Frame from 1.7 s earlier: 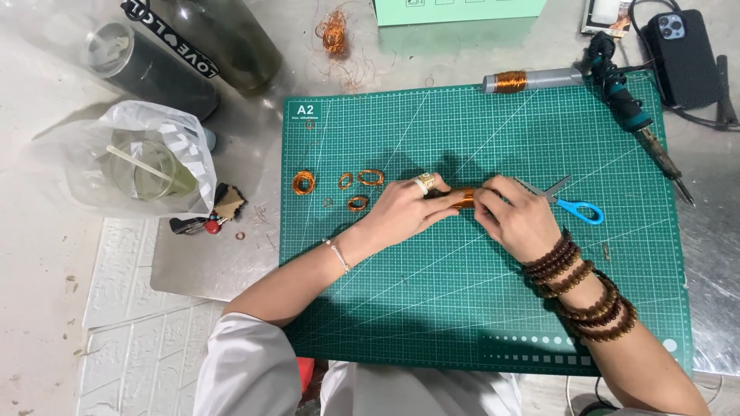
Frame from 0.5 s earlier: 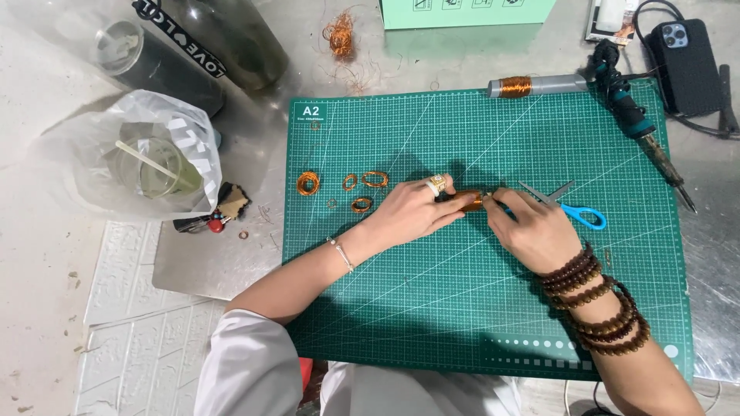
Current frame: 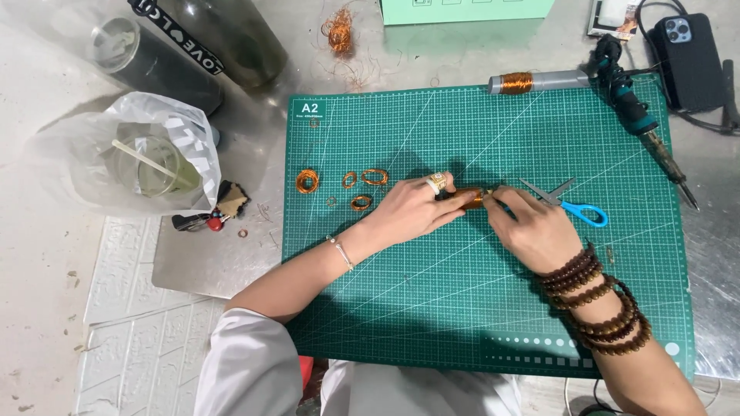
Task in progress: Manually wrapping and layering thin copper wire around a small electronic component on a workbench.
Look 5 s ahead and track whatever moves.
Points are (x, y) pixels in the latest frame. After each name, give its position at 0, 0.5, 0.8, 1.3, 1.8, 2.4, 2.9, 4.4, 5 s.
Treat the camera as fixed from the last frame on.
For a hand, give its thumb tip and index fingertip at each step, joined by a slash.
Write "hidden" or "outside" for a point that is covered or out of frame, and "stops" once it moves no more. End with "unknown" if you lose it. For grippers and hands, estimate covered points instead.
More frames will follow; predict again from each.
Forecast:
right hand: (493, 205)/(488, 203) (494, 207)/(489, 206) (495, 207)/(489, 206) (490, 204)/(490, 204) (484, 199)/(488, 202) (488, 201)/(490, 207) (492, 195)/(493, 194) stops

